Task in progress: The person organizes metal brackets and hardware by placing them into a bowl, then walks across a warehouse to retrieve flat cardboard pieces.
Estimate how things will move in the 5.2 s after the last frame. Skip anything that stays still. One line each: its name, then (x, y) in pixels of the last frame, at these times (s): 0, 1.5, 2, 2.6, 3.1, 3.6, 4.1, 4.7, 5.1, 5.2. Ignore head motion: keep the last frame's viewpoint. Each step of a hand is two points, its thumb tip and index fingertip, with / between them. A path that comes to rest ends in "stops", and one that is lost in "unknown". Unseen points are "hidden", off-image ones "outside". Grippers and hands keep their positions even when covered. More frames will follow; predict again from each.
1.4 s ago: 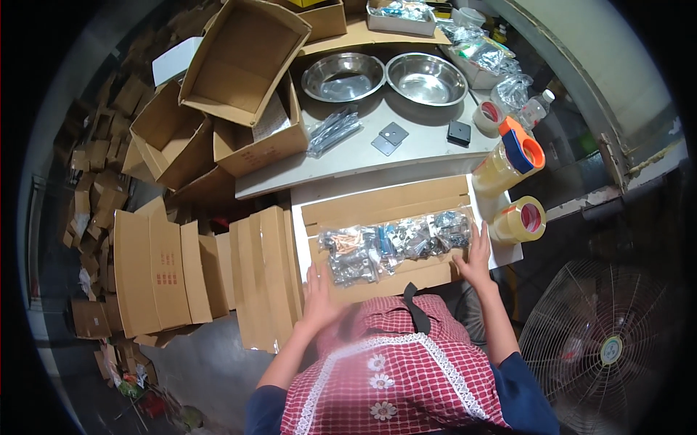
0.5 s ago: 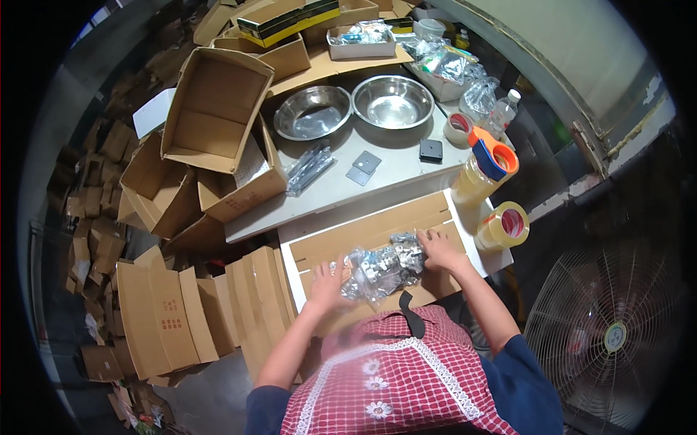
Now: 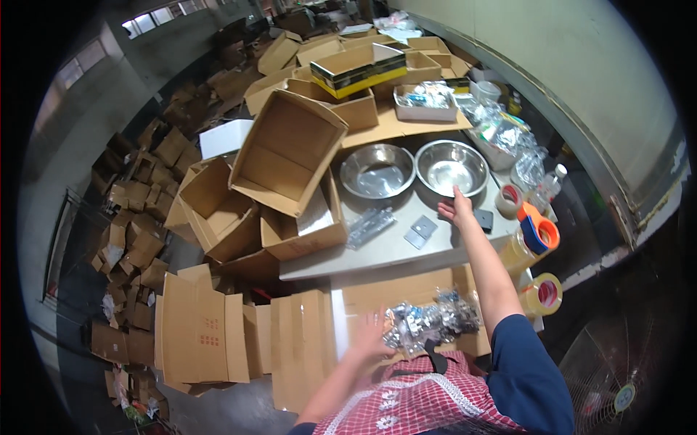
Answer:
steel bowl: (451, 170) (392, 326) (329, 340) (364, 350) (351, 355) (348, 356) (348, 359) (327, 364) (350, 359) (351, 356)
bunch of clear hardware bags: (407, 325) (389, 327) (330, 339) (361, 351) (350, 355) (347, 355) (349, 360) (327, 365) (348, 360) (351, 357)
bunch of bagged metal brackets: (455, 314) (455, 314) (443, 316) (436, 311) (346, 358) hidden hidden hidden hidden hidden
bags of blue and white fittings: (429, 321) (429, 321) (429, 321) (429, 321) (429, 321) (403, 322) (345, 353) (321, 359) (342, 352) (345, 351)
black square metal plate: hidden hidden (396, 361) (396, 361) (396, 361) (396, 361) (396, 361) (396, 361) (411, 369) (414, 371)
left hand: (393, 353)/(380, 310) (341, 332)/(313, 305) (312, 371)/(312, 372) (341, 374)/(342, 369) (329, 384)/(329, 380) (330, 384)/(330, 374) (329, 387)/(326, 376) (316, 398)/(314, 395) (329, 391)/(329, 382) (331, 389)/(330, 377)
right hand: (452, 188)/(446, 194) (426, 338)/(418, 333) (446, 342)/(437, 300) (444, 313)/(435, 295) (417, 327)/(415, 281) (425, 334)/(410, 305) (381, 326)/(377, 286) (422, 328)/(415, 318) (387, 337)/(379, 320) (389, 323)/(387, 296)

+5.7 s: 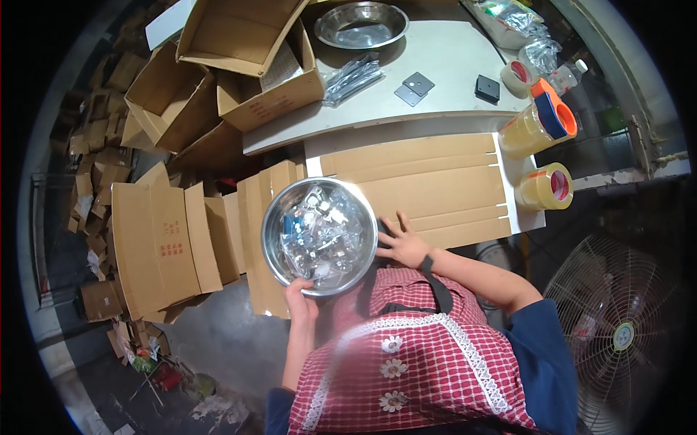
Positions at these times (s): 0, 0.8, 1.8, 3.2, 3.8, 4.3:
steel bowl: (319, 236) (323, 241) (307, 200) (377, 185) stops
flat slotted cardboard sheet: (414, 192) (414, 192) (429, 236) (483, 337) (489, 337) (496, 334)
bunch of clear hardware bags: (319, 236) (323, 243) (308, 201) (374, 184) stops
black square metal plate: (426, 264) (401, 207) hidden (491, 192) (491, 192) (462, 241)
black square metal plate: (389, 207) (389, 207) (389, 207) (389, 207) (442, 172) (441, 227)
left hand: (305, 282)/(306, 277) (308, 283)/(306, 270) (289, 245)/(290, 239) (356, 249)/(356, 254) (484, 195)/(467, 161) (447, 251)/(464, 237)
right hand: (390, 257)/(373, 245) (406, 211)/(404, 206) (416, 282)/(416, 277) (498, 375)/(494, 367) (492, 376)/(488, 365) (504, 370)/(500, 358)

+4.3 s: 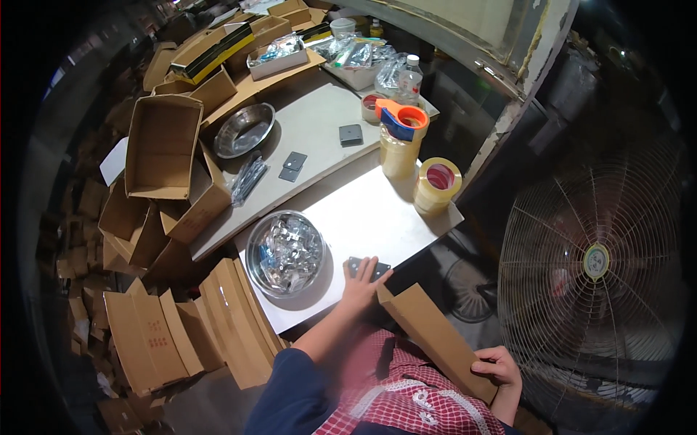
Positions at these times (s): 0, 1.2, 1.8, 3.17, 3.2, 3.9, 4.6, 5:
steel bowl: (285, 254) (289, 251) (305, 148) hidden hidden hidden hidden hidden
flat slotted cardboard sheet: (436, 337) (434, 320) (418, 272) outside outside outside outside outside
bunch of clear hardware bags: (288, 254) (289, 251) (305, 148) hidden hidden hidden hidden hidden
left hand: (381, 286)/(389, 268) (283, 287)/(287, 283) (285, 184)/(293, 182) outside outside outside outside outside
right hand: (474, 367)/(468, 359) (469, 338)/(462, 332) (460, 302)/(453, 292) outside outside outside outside outside

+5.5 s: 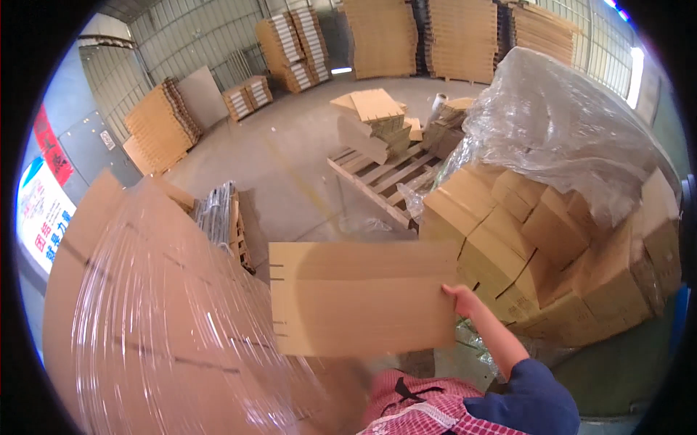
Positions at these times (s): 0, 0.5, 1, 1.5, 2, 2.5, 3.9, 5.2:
flat slotted cardboard sheet: (363, 298) (355, 167) (339, 136) (371, 102) (386, 102) (394, 110) (360, 96) (381, 90)
tied bundle of flat cardboard: hidden hidden hidden hidden (396, 98) (396, 98) (424, 123) (385, 57)
left hand: (345, 418)/(344, 417) (297, 266)/(301, 270) (288, 212)/(289, 216) (282, 133)/(283, 134) (289, 136)/(289, 138) (301, 112)/(300, 112) (421, 130)/(427, 134) (381, 71)/(381, 74)
right hand: (447, 286)/(438, 286) (398, 161)/(395, 165) (359, 133)/(365, 135) (361, 112)/(363, 114) (373, 111)/(373, 113) (373, 116)/(375, 121) (353, 77)/(352, 81) (359, 86)/(360, 91)

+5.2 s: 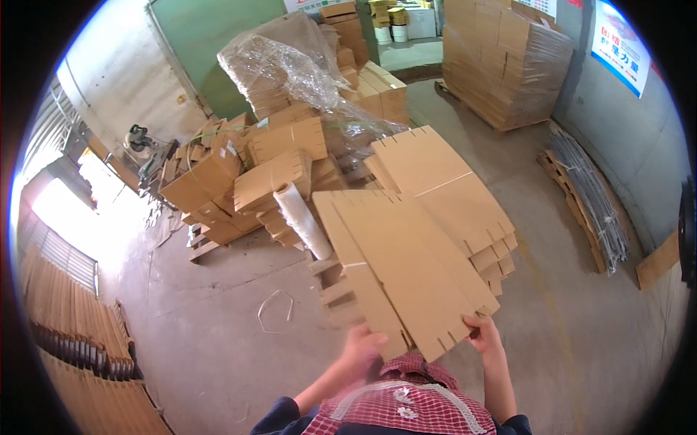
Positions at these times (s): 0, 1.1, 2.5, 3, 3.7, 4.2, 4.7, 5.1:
flat slotted cardboard sheet: (414, 266) (448, 251) (496, 200) (490, 201) (492, 201) (568, 239) (567, 194) (564, 147)
tied bundle of flat cardboard: (365, 272) (404, 257) (492, 200) (488, 203) (493, 193) (576, 233) (576, 187) (568, 141)
left hand: (385, 336)/(388, 327) (394, 216)/(392, 223) (421, 145)/(423, 148) (419, 151)/(421, 154) (422, 171)/(420, 171) (530, 242)/(532, 253) (536, 203)/(533, 211) (539, 151)/(540, 159)
right hand: (468, 319)/(466, 306) (506, 298)/(507, 290) (570, 220)/(569, 222) (566, 216)/(566, 208) (522, 216)/(531, 209) (592, 268)/(592, 268) (592, 212)/(591, 213) (586, 162)/(586, 162)

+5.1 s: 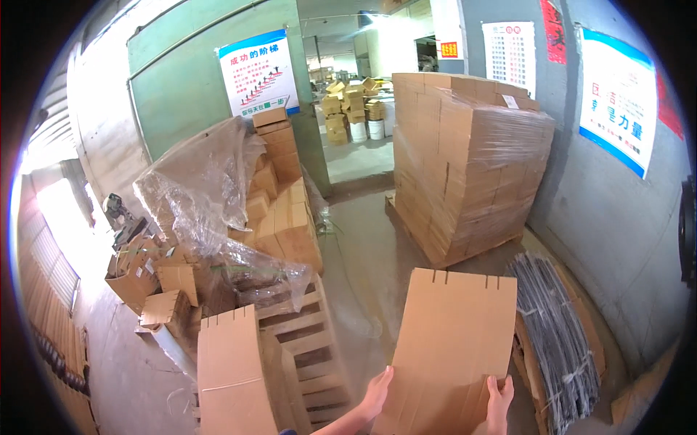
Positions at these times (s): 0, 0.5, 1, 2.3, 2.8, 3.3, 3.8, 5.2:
flat slotted cardboard sheet: (452, 353) (441, 253) (375, 204) (347, 134) (347, 131) (347, 113) (357, 98) (378, 91)
tied bundle of flat cardboard: (452, 353) (441, 253) (375, 204) (347, 134) (347, 131) (347, 113) (357, 98) (378, 90)
left hand: (386, 369)/(397, 371) (400, 267)/(402, 275) (357, 226)/(362, 229) (332, 141)/(338, 145) (330, 134)/(335, 138) (338, 116)/(338, 119) (349, 105)/(348, 107) (368, 88)/(369, 88)
right hand: (490, 378)/(493, 376) (473, 268)/(477, 270) (406, 202)/(410, 204) (363, 132)/(364, 135) (357, 128)/(362, 133) (359, 112)/(362, 115) (367, 97)/(368, 97) (392, 96)/(392, 97)

